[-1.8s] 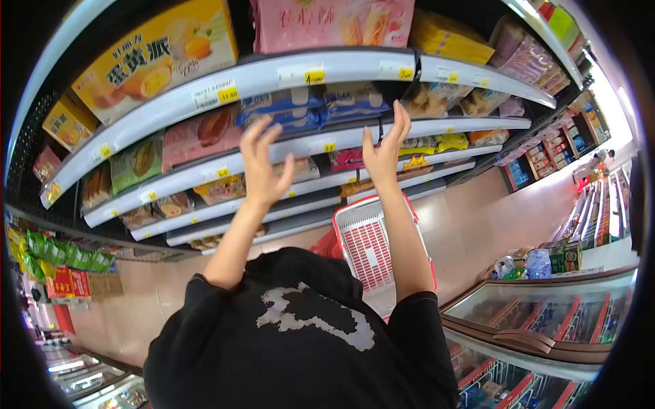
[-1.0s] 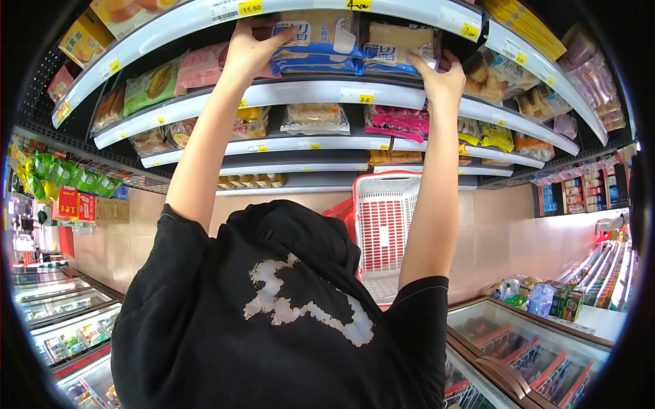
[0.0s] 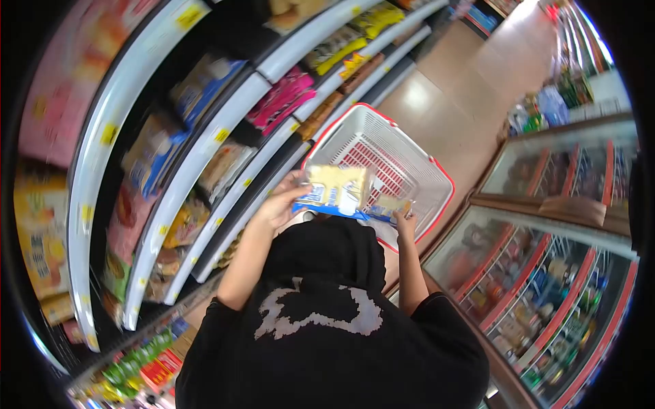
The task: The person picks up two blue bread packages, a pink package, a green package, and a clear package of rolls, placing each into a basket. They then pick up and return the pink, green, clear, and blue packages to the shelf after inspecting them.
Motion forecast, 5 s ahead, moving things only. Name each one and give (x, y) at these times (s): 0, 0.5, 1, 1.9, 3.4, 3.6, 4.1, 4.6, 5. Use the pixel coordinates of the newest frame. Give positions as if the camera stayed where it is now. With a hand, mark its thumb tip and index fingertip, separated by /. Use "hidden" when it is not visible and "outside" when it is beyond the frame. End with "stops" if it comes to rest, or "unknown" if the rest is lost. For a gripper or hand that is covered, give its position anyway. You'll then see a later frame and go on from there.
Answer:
blue bread package: (334, 191) (361, 185) (382, 209) hidden hidden hidden hidden hidden hidden
blue bread package: (154, 155) (154, 155) (154, 155) (154, 155) (218, 142) (335, 165) (378, 207) (384, 212) (386, 206)
blue bread package: (207, 88) (207, 88) (207, 88) (207, 88) (295, 103) (345, 155) (397, 215) hidden hidden
left hand: (309, 189)/(309, 176) (353, 179)/(343, 166) (375, 207)/(370, 193) (212, 207)/(204, 190) (217, 174)/(177, 123) (321, 186)/(319, 136) (364, 219)/(377, 194) (368, 224)/(384, 205) (370, 219)/(375, 210)
right hand: (395, 211)/(406, 210) (387, 215)/(399, 219) (396, 212)/(392, 216) (331, 159)/(332, 149) (319, 121)/(325, 123) (370, 182)/(375, 183) (392, 225)/(393, 227) (396, 229)/(400, 226) (381, 230)/(392, 213)

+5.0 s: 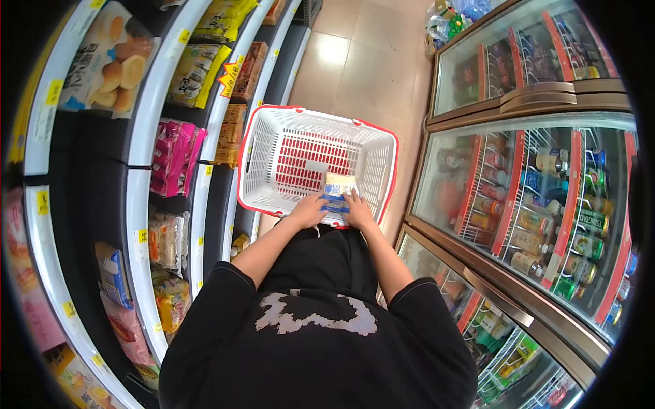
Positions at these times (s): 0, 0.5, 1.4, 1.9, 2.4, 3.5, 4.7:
blue bread package: (338, 190) (335, 200) hidden hidden (325, 214) hidden hidden
blue bread package: (113, 274) (113, 274) (111, 278) (117, 272) (322, 176) (317, 200) hidden
left hand: (326, 214)/(327, 201) (244, 230)/(242, 218) (136, 297)/(114, 312) (148, 303)/(122, 311) (275, 233)/(268, 213) (245, 273)/(235, 263) (163, 375)/(144, 380)
right hand: (344, 215)/(347, 193) (324, 217)/(329, 202) (129, 284)/(104, 258) (135, 272)/(131, 260) (337, 175)/(346, 174) (318, 213)/(327, 189) (130, 318)/(112, 296)

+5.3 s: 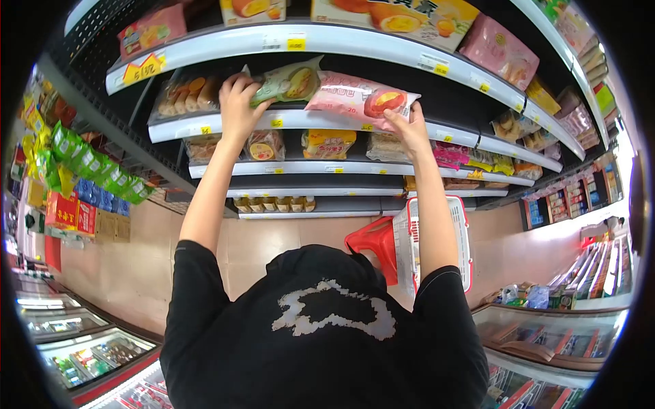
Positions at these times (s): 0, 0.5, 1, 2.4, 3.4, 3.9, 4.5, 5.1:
pink bread package: (362, 100) (462, 193) (439, 279) (421, 278) stops
green bread package: (285, 84) (411, 163) (431, 241) (416, 236) hidden hidden (413, 242) (413, 242)
clear package of rolls: (189, 96) (189, 96) (189, 96) (189, 96) (189, 96) (228, 92) (393, 195) (427, 253)
left hand: (269, 100)/(259, 86) (406, 164)/(408, 148) (438, 230)/(442, 224) (344, 199)/(348, 197) (163, 105)/(159, 109) (190, 117)/(179, 109) (375, 191)/(371, 174) (420, 243)/(426, 228)
right hand: (388, 110)/(398, 97) (472, 219)/(474, 212) (443, 285)/(444, 294) (409, 230)/(422, 217) (194, 129)/(215, 86) (251, 136)/(274, 94) (417, 226)/(412, 216) (434, 270)/(433, 272)

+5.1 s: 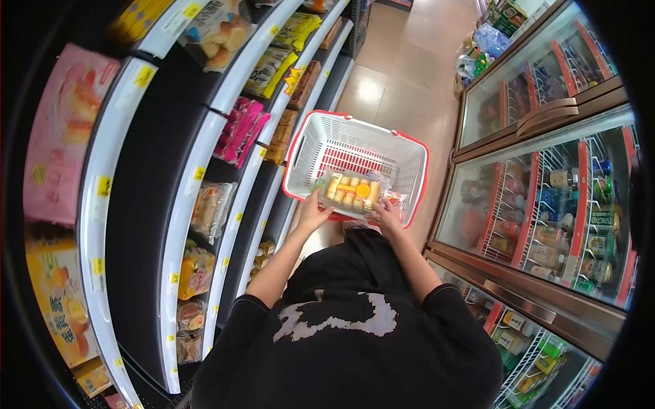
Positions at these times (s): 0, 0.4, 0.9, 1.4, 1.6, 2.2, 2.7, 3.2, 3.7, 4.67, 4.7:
clear package of rolls: (352, 192) (341, 189) (336, 172) (336, 172) (336, 172) (336, 172) (329, 244) (326, 246) (282, 309) (220, 403) (221, 403)
white shopping basket with red rim: (356, 169) (356, 169) (356, 169) (350, 181) (344, 193) (338, 259) stops
red plastic stool: (332, 213) (332, 213) (332, 213) (335, 215) (328, 224) hidden hidden hidden hidden (281, 324) (281, 324)
left hand: (332, 208)/(320, 189) (332, 224)/(327, 202) (320, 234)/(317, 217) (267, 284)/(265, 278) (260, 296)/(258, 290) (270, 303)/(271, 297) (316, 251)/(304, 240) (306, 252)/(299, 245) (240, 342)/(229, 330) outside outside
right hand: (373, 203)/(378, 197) (354, 204)/(368, 192) (356, 205)/(359, 200) (358, 242)/(371, 218) (354, 249)/(362, 230) (343, 310)/(341, 304) (346, 247)/(356, 237) (349, 255)/(353, 252) (315, 331)/(314, 307) outside outside

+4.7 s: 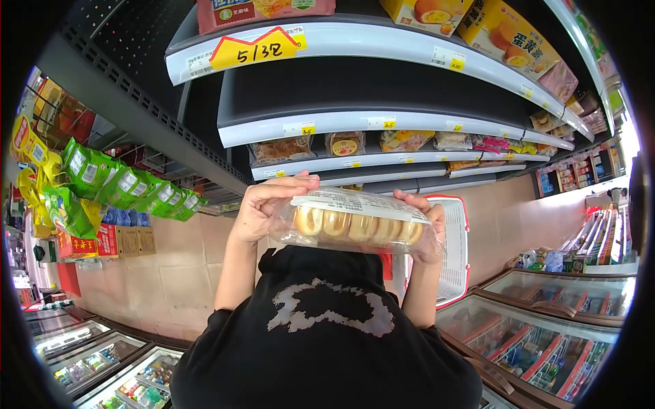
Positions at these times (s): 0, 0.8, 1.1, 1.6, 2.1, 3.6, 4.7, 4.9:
pink bread package: (417, 272) (417, 272) (417, 272) (417, 272) (417, 272) (437, 272) (376, 203) (371, 192)
clear package of rolls: (356, 221) (285, 84) (268, 89) stops
left hand: (298, 226)/(304, 192) (244, 94)/(224, 85) (236, 97)/(220, 88) (225, 106)/(222, 95) (306, 171)/(303, 154) (412, 251)/(416, 242) (344, 195)/(342, 185) (334, 189)/(331, 178)
right hand: (421, 232)/(422, 225) (328, 88)/(344, 62) (301, 96)/(306, 75) (304, 103)/(311, 81) (385, 209)/(395, 185) (436, 285)/(442, 285) (401, 224)/(411, 202) (399, 208)/(403, 191)

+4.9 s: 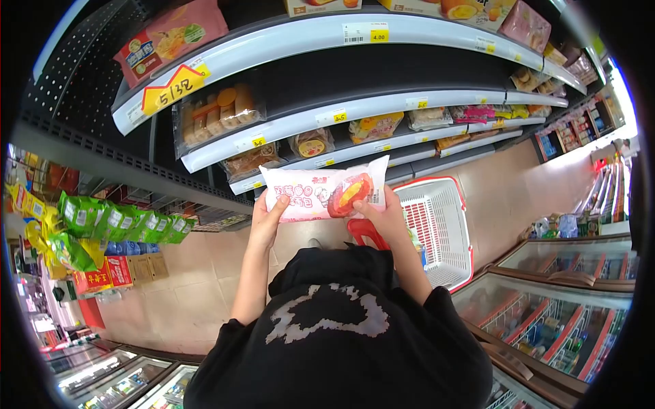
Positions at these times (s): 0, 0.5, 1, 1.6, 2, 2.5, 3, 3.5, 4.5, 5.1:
pink bread package: (324, 191) (343, 185) (347, 184) (354, 174) (348, 177) (367, 167) (341, 94) (315, 79) (305, 84) (305, 84)
left hand: (285, 195)/(286, 184) (296, 194)/(291, 177) (319, 202)/(293, 156) (342, 198)/(321, 165) (340, 188)/(324, 170) (317, 178)/(311, 157) (302, 117)/(286, 96) (292, 108)/(280, 87) (349, 165)/(351, 136) (387, 245)/(404, 231)
right hand: (354, 203)/(359, 184) (374, 187)/(374, 177) (395, 195)/(384, 175) (379, 183)/(383, 163) (370, 183)/(371, 165) (386, 181)/(392, 158) (389, 102)/(393, 76) (352, 87)/(359, 68) (394, 201)/(409, 178) (409, 255)/(416, 255)

